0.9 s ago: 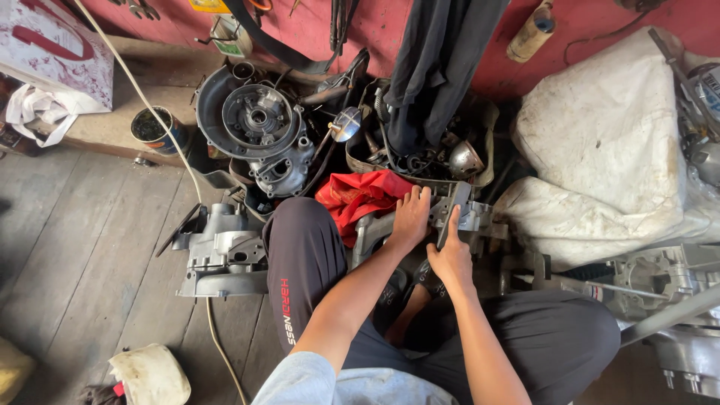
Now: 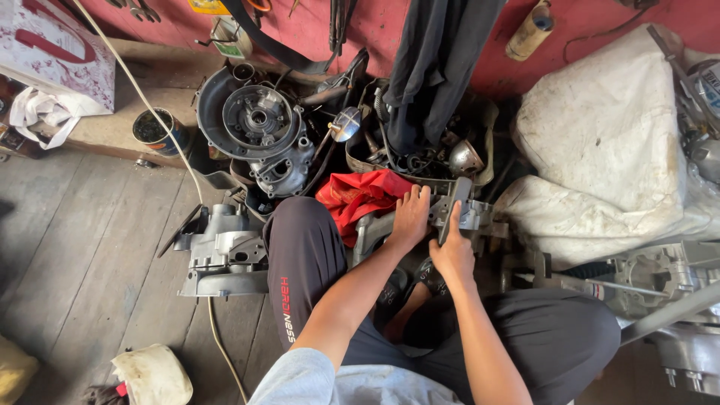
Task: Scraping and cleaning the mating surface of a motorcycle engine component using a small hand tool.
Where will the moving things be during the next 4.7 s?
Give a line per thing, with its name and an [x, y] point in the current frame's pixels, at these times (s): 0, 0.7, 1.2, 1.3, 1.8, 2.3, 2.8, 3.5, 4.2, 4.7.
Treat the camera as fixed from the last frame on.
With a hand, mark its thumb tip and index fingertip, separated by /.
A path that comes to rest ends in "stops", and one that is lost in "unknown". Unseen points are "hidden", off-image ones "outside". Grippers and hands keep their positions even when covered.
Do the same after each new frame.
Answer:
flat grey metal file: [454, 209] [450, 217] [449, 219] [448, 221] [448, 222] [448, 224] [451, 225] [468, 230] [474, 232] [474, 233]
right hand: [432, 242]/[458, 202] [428, 252]/[452, 212] [428, 253]/[454, 214] [428, 254]/[453, 215] [428, 255]/[453, 216] [427, 257]/[453, 218] [435, 258]/[454, 222] [460, 249]/[472, 238] [467, 248]/[478, 240] [470, 247]/[480, 239]

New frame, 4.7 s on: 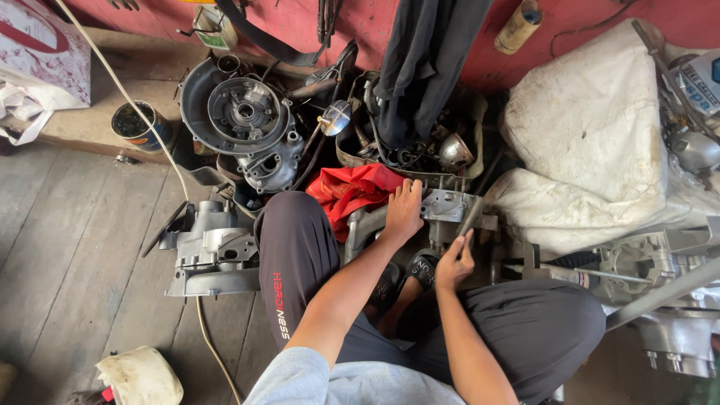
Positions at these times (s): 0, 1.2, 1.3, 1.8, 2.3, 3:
flat grey metal file: [467, 224] [481, 215] [467, 222] [471, 230] [469, 220] [468, 216]

